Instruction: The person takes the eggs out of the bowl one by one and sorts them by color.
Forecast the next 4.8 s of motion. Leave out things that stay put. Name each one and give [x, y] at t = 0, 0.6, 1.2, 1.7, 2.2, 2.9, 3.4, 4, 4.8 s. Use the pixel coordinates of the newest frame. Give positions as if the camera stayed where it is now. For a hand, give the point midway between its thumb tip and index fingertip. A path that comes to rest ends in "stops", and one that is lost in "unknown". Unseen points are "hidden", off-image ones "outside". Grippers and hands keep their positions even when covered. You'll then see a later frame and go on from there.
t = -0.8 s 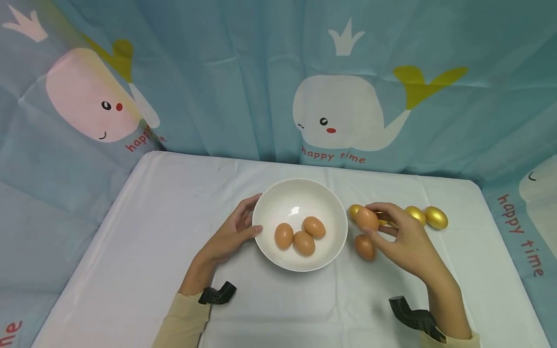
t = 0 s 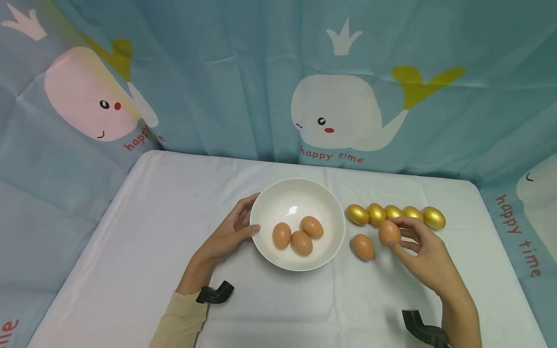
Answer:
brown egg: [389, 233] [385, 243] [384, 247] [383, 248] [382, 247] [380, 253] stops
right hand: [384, 232] [379, 240] [375, 243] [374, 243] [374, 244] [376, 230] [364, 219] [346, 206] [315, 208]

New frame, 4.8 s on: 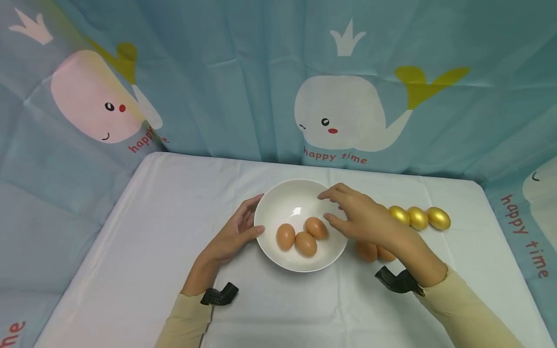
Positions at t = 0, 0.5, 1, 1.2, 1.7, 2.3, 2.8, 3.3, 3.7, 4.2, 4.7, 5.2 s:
brown egg: [316, 228] [316, 228] [313, 227] [313, 227] [312, 229] [318, 228] [322, 220] [343, 219] [363, 219] [390, 225] [403, 229] [404, 235]
right hand: [318, 209] [306, 219] [303, 231] [304, 232] [303, 234] [309, 231] [314, 221] [337, 219] [359, 220] [386, 226] [398, 227] [400, 232]

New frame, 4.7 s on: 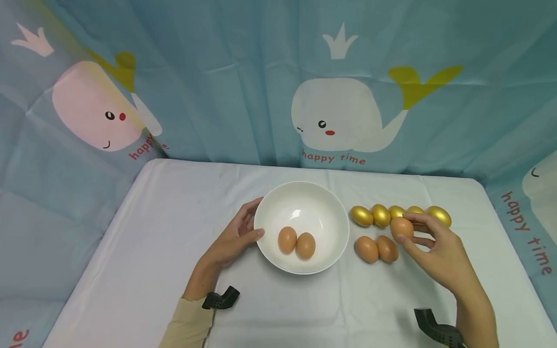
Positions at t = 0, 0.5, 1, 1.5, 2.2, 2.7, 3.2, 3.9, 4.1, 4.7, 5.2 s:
brown egg: [402, 229] [404, 236] [406, 242] [406, 246] [406, 246] [399, 239] stops
right hand: [397, 227] [400, 232] [399, 238] [396, 240] [396, 239] [406, 235] [408, 224] [364, 215] [358, 210] [333, 205] [315, 212]

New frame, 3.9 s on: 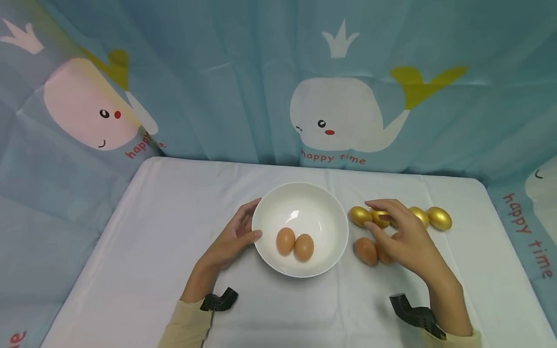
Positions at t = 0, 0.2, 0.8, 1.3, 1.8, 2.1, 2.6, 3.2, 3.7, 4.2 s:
right hand: [364, 218] [358, 213] [332, 208] [314, 215] [296, 223] [285, 236] [284, 245] [279, 245] [279, 242] [275, 241]

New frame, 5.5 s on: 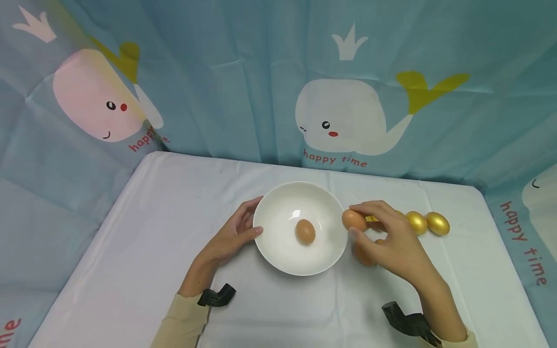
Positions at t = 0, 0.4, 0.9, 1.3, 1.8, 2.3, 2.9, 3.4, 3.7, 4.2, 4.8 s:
brown egg: [354, 221] [383, 225] [410, 232] [421, 238] [426, 242] [421, 247] [420, 249] [418, 247] stops
right hand: [346, 223] [378, 225] [406, 228] [420, 231] [426, 238] [418, 240] [418, 243] [419, 242] [421, 240] [424, 230] [385, 218]

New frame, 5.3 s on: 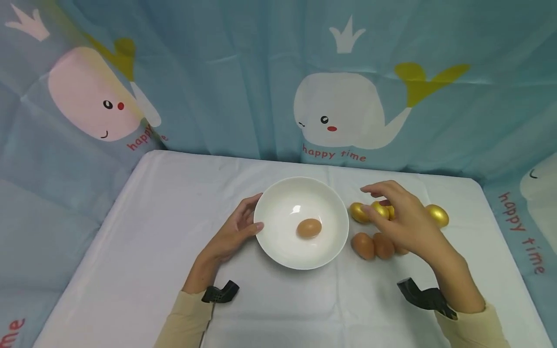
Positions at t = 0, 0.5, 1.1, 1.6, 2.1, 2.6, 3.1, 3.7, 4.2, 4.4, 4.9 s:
brown egg: [309, 228] [309, 228] [309, 228] [306, 230] [305, 230] [306, 230] [308, 229] [333, 222] [371, 222] [386, 222] [411, 228]
right hand: [358, 201] [326, 202] [301, 219] [296, 232] [297, 234] [300, 235] [300, 235] [327, 227] [368, 224] [385, 223] [409, 224]

